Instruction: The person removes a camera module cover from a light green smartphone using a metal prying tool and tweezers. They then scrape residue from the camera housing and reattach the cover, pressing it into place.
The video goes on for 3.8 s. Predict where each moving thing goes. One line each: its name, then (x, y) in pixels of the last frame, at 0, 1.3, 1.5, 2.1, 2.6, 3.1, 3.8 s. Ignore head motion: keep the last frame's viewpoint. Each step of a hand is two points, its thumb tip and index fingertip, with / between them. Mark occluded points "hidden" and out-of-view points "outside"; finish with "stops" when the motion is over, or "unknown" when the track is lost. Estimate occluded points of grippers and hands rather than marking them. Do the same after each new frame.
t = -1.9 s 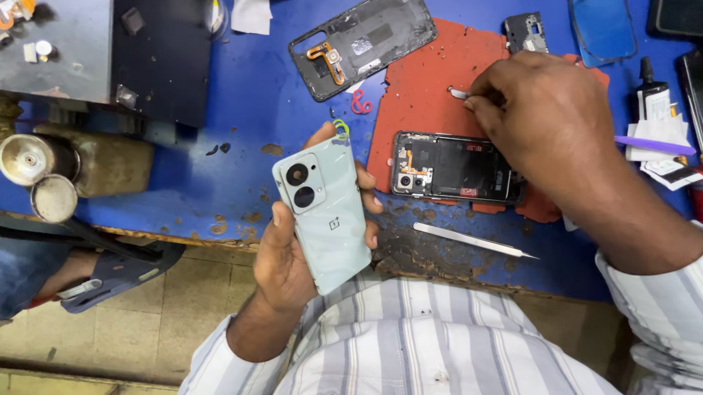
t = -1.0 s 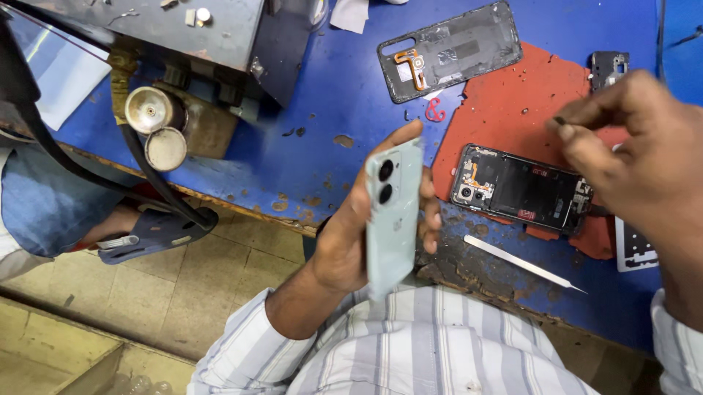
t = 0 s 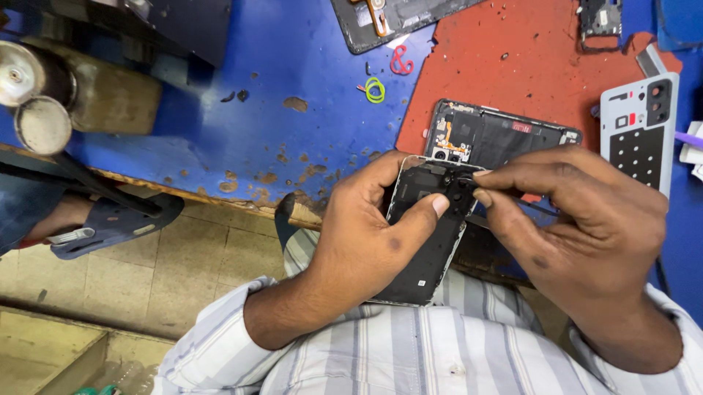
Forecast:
light green phone back cover: (423, 233) (397, 257) (407, 259) (451, 263) (457, 255) stops
left hand: (438, 202)/(441, 181) (354, 170)/(470, 189) (374, 182)/(483, 185) (400, 209)/(448, 188) (414, 224)/(444, 198) stops
right hand: (489, 186)/(495, 168) (458, 226)/(466, 205) (446, 223)/(462, 203) (470, 222)/(479, 205) (464, 222)/(474, 204) (460, 222)/(472, 206) (460, 223)/(469, 207)

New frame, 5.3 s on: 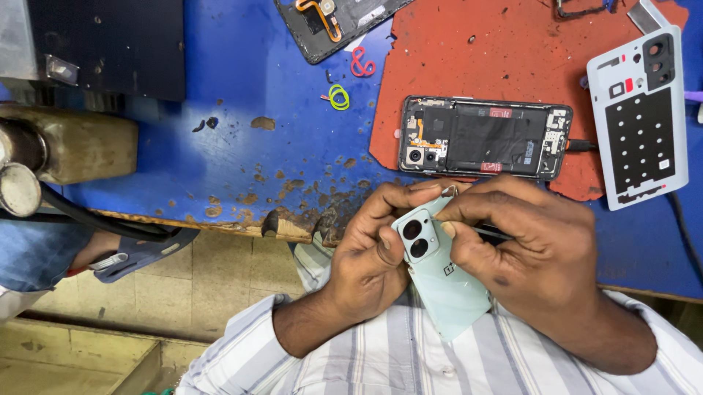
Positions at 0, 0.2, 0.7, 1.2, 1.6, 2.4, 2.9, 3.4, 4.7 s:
left hand: (385, 235)/(427, 197) (384, 232)/(427, 196) (385, 227)/(427, 195) (386, 231)/(420, 205) (390, 236)/(424, 207) (393, 233)/(425, 207) (391, 231)/(424, 200) (376, 218)/(420, 196) (431, 228)/(441, 176)
right hand: (451, 226)/(449, 210) (447, 226)/(448, 209) (444, 230)/(452, 213) (439, 229)/(450, 220) (434, 230)/(446, 217) (447, 225)/(450, 214) (437, 231)/(438, 216) (461, 220)/(469, 206) (537, 209)/(545, 202)

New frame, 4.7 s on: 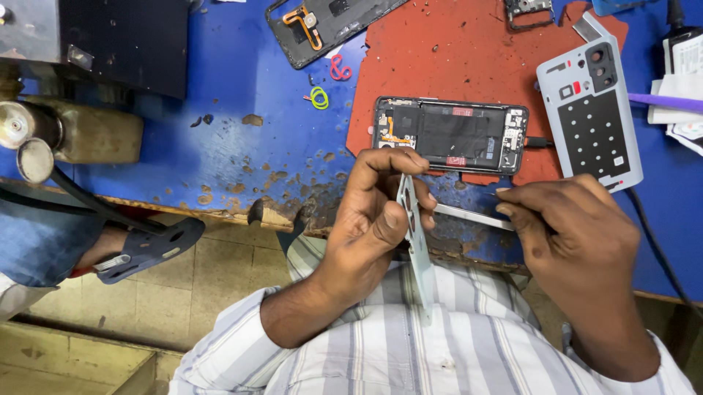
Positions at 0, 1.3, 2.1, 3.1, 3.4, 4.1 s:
light green phone back cover: (415, 244) (391, 246) (449, 190) (440, 196) (431, 200) (370, 198)
long metal tweezers: (475, 217) (475, 217) hidden hidden hidden (444, 206)
left hand: (394, 207)/(411, 167) (353, 201)/(388, 171) (413, 188)/(405, 135) (403, 183)/(402, 117) (409, 188)/(398, 115) (342, 177)/(332, 123)
right hand: (509, 204)/(514, 196) (503, 210)/(515, 200) (479, 226)/(472, 184) (481, 226)/(462, 186) (472, 231)/(455, 189) (479, 231)/(468, 205)

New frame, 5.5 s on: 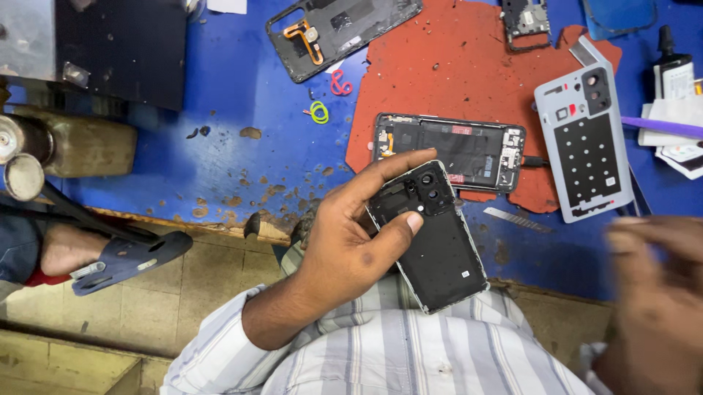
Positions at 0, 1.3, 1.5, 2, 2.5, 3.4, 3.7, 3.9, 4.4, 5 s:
light green phone back cover: (428, 237) (385, 261) (387, 259) (393, 255) (403, 253) (467, 229) (448, 223) (446, 225) (455, 237) (448, 258)
small metal prying blade: (516, 219) hidden hidden hidden hidden hidden hidden hidden (510, 184) (505, 211)
pale gray back cover with dotted black pad: (583, 142) (583, 142) (583, 142) (583, 142) (640, 126) (591, 32) outside outside hidden hidden
left hand: (410, 223)/(427, 156) (377, 226)/(393, 182) (377, 226)/(395, 183) (383, 221)/(403, 173) (395, 221)/(416, 174) (457, 188)/(485, 141) (435, 200)/(455, 144) (436, 204)/(453, 156) (450, 212)/(464, 180) (450, 230)/(470, 204)
right hand: (615, 238)/(620, 226) (502, 249)/(512, 234) (554, 221)/(556, 204) (608, 176)/(613, 158) (591, 179)/(681, 124) outside unknown

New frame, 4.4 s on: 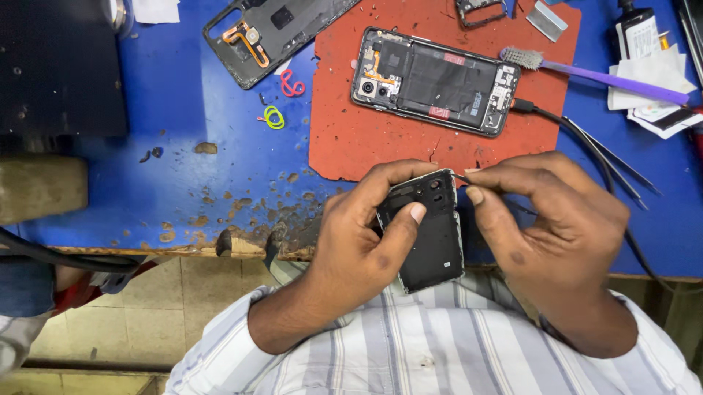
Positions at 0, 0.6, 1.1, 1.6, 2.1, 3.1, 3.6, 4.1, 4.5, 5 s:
light green phone back cover: (424, 232) (419, 254) (423, 264) (387, 243) (397, 246) (413, 260) (417, 271) (426, 280) (427, 280) (423, 261)
small metal prying blade: (461, 179) (466, 205) (476, 220) (490, 213) (506, 204) (506, 204) (506, 204) (506, 204) (506, 204) hidden
long metal tweezers: (613, 162) (613, 162) (613, 162) (613, 162) (597, 144) (589, 261) (578, 211) (582, 193) (552, 198) (558, 172)
left hand: (416, 207)/(427, 172) (418, 225)/(436, 196) (421, 240)/(440, 207) (379, 219)/(378, 185) (394, 214)/(396, 188) (410, 227)/(415, 205) (411, 239)/(415, 220) (422, 251)/(429, 235) (424, 250)/(431, 233) (431, 231)/(419, 225)
right hand: (478, 189)/(482, 172) (484, 204)/(474, 193) (494, 221)/(476, 213) (495, 206)/(495, 194) (620, 174)/(633, 169) (508, 234)/(541, 228) (508, 225)/(528, 217) (516, 230)/(517, 222) (510, 232)/(502, 224) (514, 213)/(506, 194)

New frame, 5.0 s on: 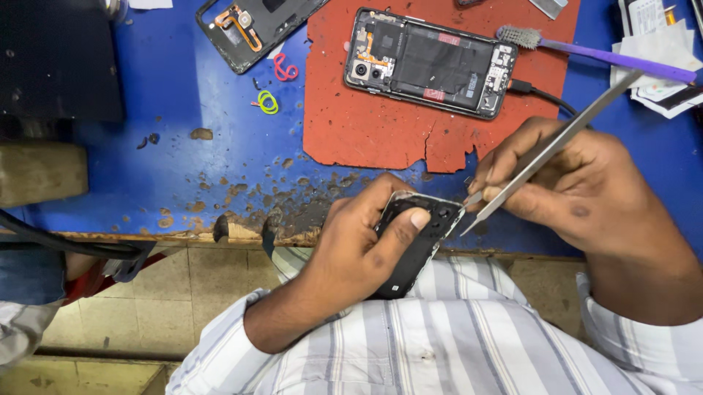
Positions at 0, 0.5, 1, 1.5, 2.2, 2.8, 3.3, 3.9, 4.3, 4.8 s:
light green phone back cover: (415, 245) (415, 249) (416, 251) (415, 250) (414, 254) (411, 255) (411, 254) (409, 256) (408, 253) (400, 253)
long metal tweezers: (551, 151) (539, 152) (528, 156) (530, 157) (518, 165) (510, 173) (512, 169) (508, 176) (514, 174) (505, 169)
left hand: (422, 214)/(412, 209) (421, 216)/(407, 222) (422, 219)/(410, 221) (424, 218)/(404, 224) (422, 221)/(401, 227) (420, 221)/(399, 225) (421, 220)/(404, 222) (417, 223)/(397, 228) (416, 218)/(398, 221) (411, 216)/(397, 222)
right hand: (507, 196)/(499, 176) (498, 195)/(496, 180) (492, 199)/(488, 187) (502, 195)/(491, 180) (494, 193)/(492, 180) (488, 199)/(477, 189) (495, 185)/(492, 172) (495, 191)/(491, 181) (499, 194)/(489, 181) (481, 194)/(478, 177)

